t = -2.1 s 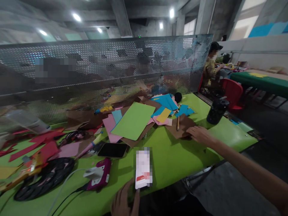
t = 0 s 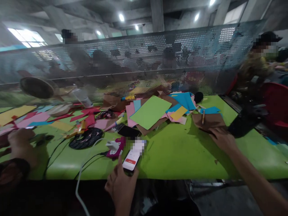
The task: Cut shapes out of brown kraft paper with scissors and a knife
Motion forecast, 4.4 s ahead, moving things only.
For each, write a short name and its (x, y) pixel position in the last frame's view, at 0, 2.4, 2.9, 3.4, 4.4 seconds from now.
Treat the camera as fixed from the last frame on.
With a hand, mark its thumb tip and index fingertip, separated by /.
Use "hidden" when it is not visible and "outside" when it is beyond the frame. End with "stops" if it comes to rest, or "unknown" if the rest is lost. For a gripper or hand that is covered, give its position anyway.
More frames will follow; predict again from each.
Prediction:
smartphone with lit screen: (134, 156) hidden (129, 150) stops
pencil: (203, 117) (194, 116) (194, 116) (194, 116) hidden
paper stack with green top sheet: (151, 112) (151, 112) (151, 112) (150, 111) (140, 96)

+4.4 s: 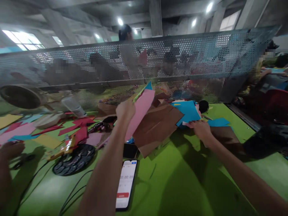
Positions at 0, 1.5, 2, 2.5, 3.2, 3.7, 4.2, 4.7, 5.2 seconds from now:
large brown kraft paper sheet: (155, 127) (194, 70) (154, 151) (169, 173) (170, 177) (191, 189) (188, 178) (179, 168) (179, 168)
small brown kraft paper piece: (226, 139) (226, 139) (226, 139) (226, 139) (221, 117) (215, 135) (224, 133) stops
paper stack with green top sheet: (140, 108) (132, 102) (146, 115) (146, 115) (146, 115) (146, 115) (146, 115) (145, 116) (140, 115)
yellow paper piece: (183, 127) (183, 127) (183, 127) (183, 127) (199, 124) (196, 129) (188, 127) stops
left hand: (132, 103)/(133, 105) (141, 103)/(141, 100) (128, 109)/(131, 99) (179, 185)/(186, 167) (177, 190)/(187, 176) (186, 214)/(196, 188) (189, 195)/(196, 187) (158, 125)/(155, 112) (150, 113)/(148, 111)
right hand: (192, 128)/(189, 125) (227, 102)/(219, 101) (197, 177)/(185, 167) (227, 163)/(214, 151) (233, 122)/(225, 118) (210, 137)/(204, 127) (184, 123)/(178, 116) (171, 112)/(170, 104) (171, 115)/(170, 111)

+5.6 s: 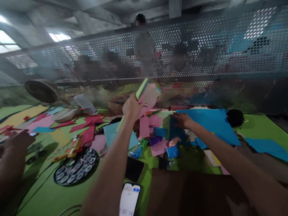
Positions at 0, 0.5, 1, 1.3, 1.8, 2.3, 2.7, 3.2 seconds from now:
paper stack with green top sheet: (139, 101) (120, 89) (99, 75) (102, 79) (99, 78) (99, 79) (100, 77) (101, 75)
pink paper scraps: (151, 125) (150, 123) (151, 124) (154, 124) (155, 125) (155, 121) stops
left hand: (143, 102)/(137, 97) (119, 94)/(110, 85) (96, 78)/(82, 70) (101, 86)/(89, 72) (99, 85)/(86, 70) (96, 87)/(86, 70) (96, 86)/(87, 69) (95, 86)/(88, 71)
right hand: (174, 125)/(170, 116) (157, 127)/(160, 113) (140, 137)/(140, 121) (153, 119)/(152, 118) (139, 137)/(132, 125) (141, 131)/(140, 131) (142, 129)/(142, 124) (128, 140)/(133, 126)

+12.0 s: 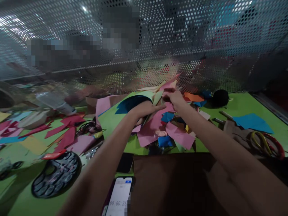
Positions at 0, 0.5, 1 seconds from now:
paper stack with blue top sheet: (144, 101) (137, 91) (131, 85)
left hand: (163, 107)/(153, 114) (137, 93)/(133, 96) (129, 86)/(124, 89)
right hand: (163, 95)/(164, 89) (173, 100)/(171, 96) (170, 120)/(169, 114)

